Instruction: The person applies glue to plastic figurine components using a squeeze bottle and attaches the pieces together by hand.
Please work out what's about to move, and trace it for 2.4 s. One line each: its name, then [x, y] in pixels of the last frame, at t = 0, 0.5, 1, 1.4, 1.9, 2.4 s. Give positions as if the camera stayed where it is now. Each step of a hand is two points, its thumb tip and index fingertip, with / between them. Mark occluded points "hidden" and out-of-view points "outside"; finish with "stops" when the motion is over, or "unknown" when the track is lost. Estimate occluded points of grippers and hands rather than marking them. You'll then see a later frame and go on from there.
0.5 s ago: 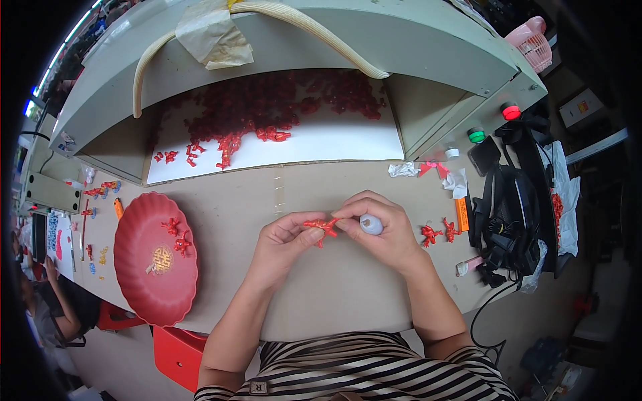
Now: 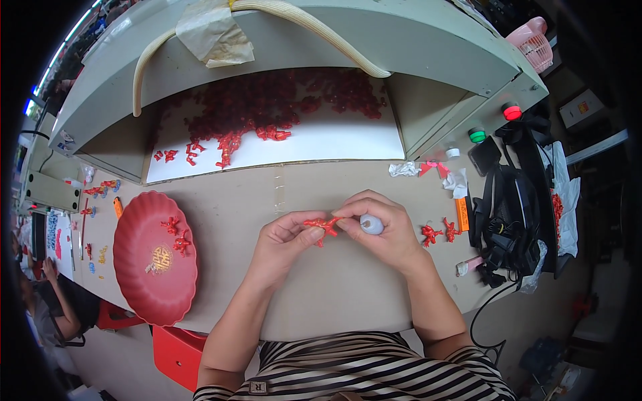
red plastic figurine: [323, 226] [323, 225] [324, 226] [320, 224] [339, 216] [340, 214]
small white glue squeeze bottle: [370, 225] [370, 226] [371, 226] [367, 221] [383, 213] [382, 211]
right hand: [348, 226]/[342, 216] [349, 225]/[342, 214] [348, 227]/[343, 217] [346, 223]/[341, 213] [362, 214]/[361, 208] [361, 210]/[358, 203]

